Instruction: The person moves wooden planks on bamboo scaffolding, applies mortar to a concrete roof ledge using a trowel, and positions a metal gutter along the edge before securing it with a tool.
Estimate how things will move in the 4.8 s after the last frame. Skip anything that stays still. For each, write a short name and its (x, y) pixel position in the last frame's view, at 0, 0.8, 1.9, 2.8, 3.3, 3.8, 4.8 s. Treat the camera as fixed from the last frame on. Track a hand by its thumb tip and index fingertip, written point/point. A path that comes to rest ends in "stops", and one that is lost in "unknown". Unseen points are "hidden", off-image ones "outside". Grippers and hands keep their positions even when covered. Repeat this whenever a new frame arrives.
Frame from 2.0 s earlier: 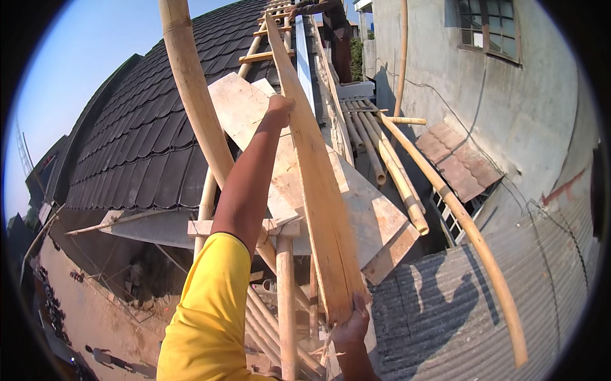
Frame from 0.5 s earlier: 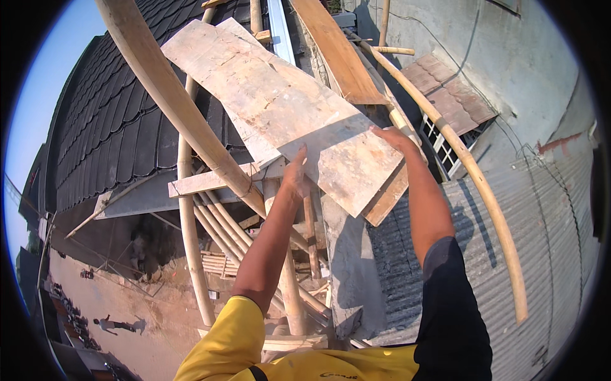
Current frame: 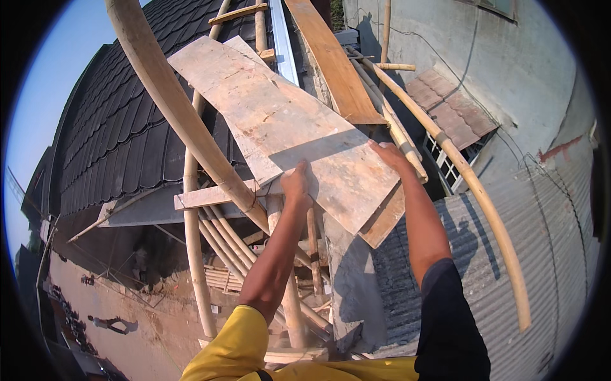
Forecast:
stack of stained plywood boards: (286, 129) (277, 131) (410, 158) (400, 165) (401, 126) (374, 183) (374, 183)
short whitish plywood board: (256, 157) (256, 157) (256, 157) (256, 157) (256, 157) (256, 157) (280, 79)
left hand: (302, 161)/(304, 161) (265, 138)/(269, 141) (390, 181)/(392, 179) (379, 142)/(368, 136) (307, 281)/(304, 265) (280, 247)/(270, 230) (251, 119)/(256, 137)
right hand: (369, 140)/(381, 147) (350, 157)/(362, 165) (450, 262)/(447, 267) (421, 214)/(420, 209) (424, 155)/(433, 159) (390, 220)/(405, 212) (331, 111)/(331, 105)

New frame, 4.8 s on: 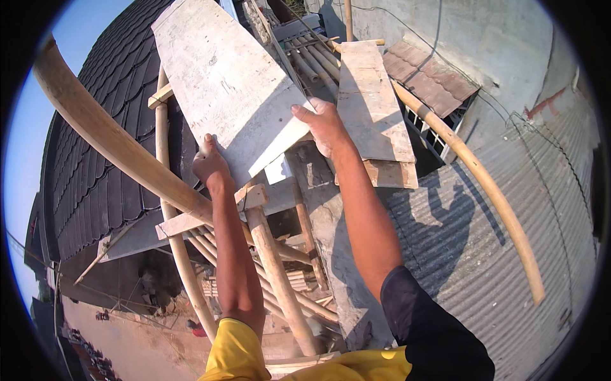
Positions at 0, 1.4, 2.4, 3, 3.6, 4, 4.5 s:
short whitish plywood board: (229, 86) (357, 135) stops
long silver metal gutter: (278, 170) (278, 170) (276, 161) (270, 158) (274, 167) (276, 169) (274, 163)
left hand: (209, 135)/(219, 152) (279, 244)/(270, 233) (283, 173)/(280, 172) (278, 175)/(269, 178) (279, 175)/(271, 172) stops
right hand: (293, 109)/(293, 102) (379, 180)/(384, 166) (371, 255)/(383, 251) stops

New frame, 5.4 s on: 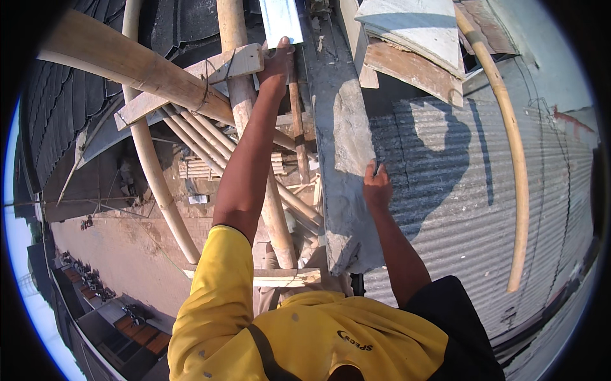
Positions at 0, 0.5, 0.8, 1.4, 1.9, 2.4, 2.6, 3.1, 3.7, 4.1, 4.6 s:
long silver metal gutter: (282, 21) (289, 23) (285, 15) (282, 9) (282, 10) (282, 17) (291, 18) (290, 11) outside outside outside
left hand: (289, 40)/(281, 41) (295, 39)/(290, 40) (289, 39)/(283, 35) (287, 39)/(279, 36) (287, 39)/(280, 36) (289, 39)/(284, 35) (295, 37)/(290, 36) (294, 39)/(282, 39) (293, 39)/(270, 31) stops
right hand: (371, 165)/(381, 166) (372, 165)/(381, 168) (372, 165)/(379, 169) (372, 165)/(378, 169) (372, 165)/(378, 169) (372, 165)/(381, 166) (375, 164)/(381, 167) (372, 165)/(379, 167) (372, 162)/(378, 167) (371, 164)/(377, 167) (366, 140)/(386, 136)

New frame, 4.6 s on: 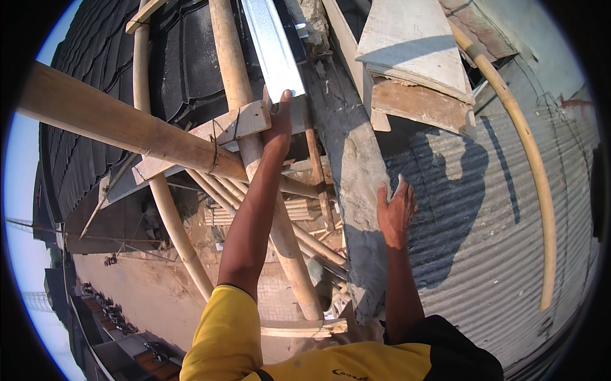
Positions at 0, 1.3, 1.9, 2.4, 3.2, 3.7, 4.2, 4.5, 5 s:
long silver metal gutter: (273, 48) (274, 54) (270, 24) outside (284, 81) outside stops
left hand: (289, 93)/(270, 84) (290, 91)/(277, 87) (293, 96)/(273, 86) (296, 96)/(284, 88) (293, 93)/(284, 85) (295, 93)/(276, 84) (293, 97)/(274, 91) stops
right hand: (383, 185)/(403, 177) (366, 153)/(383, 146) (368, 152)/(384, 147) (364, 150)/(381, 145) stops

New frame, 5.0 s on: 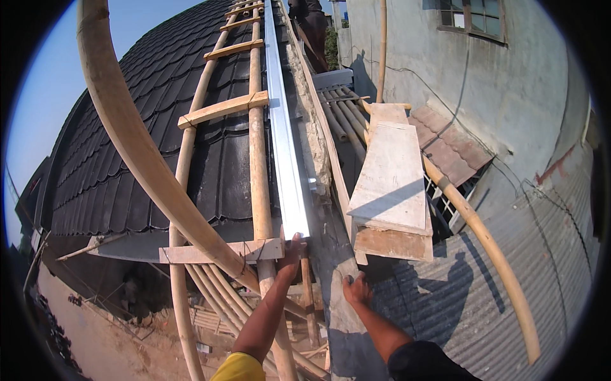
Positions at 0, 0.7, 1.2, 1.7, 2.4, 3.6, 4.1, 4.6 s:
long silver metal gutter: (283, 138) (291, 186) (291, 190) (289, 190) (284, 169) (297, 235) (293, 223) (344, 227)
left hand: (298, 234)/(285, 225) (299, 233)/(286, 224) (298, 232)/(286, 222) (301, 231)/(287, 222) (304, 230)/(289, 221) (306, 232)/(300, 234) (300, 239)/(293, 241) (291, 342)/(259, 327)

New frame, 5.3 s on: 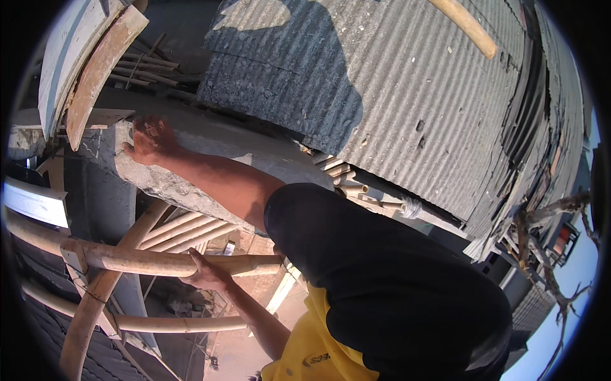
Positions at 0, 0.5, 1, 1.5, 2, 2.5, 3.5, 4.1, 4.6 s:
left hand: (192, 250)/(179, 263) (186, 251)/(177, 272) (184, 241)/(174, 265) (183, 250)/(177, 264) (179, 249)/(172, 266) (183, 253)/(171, 267) (185, 246)/(171, 260) (184, 248)/(171, 273) (187, 246)/(172, 270)
right hand: (125, 150)/(141, 126) (119, 154)/(134, 131) (155, 130)/(156, 125) (320, 169)/(316, 167) (319, 182)/(318, 182) (343, 198)/(341, 199) (352, 188)/(350, 189) (334, 176)/(332, 172) (332, 185)/(332, 183)

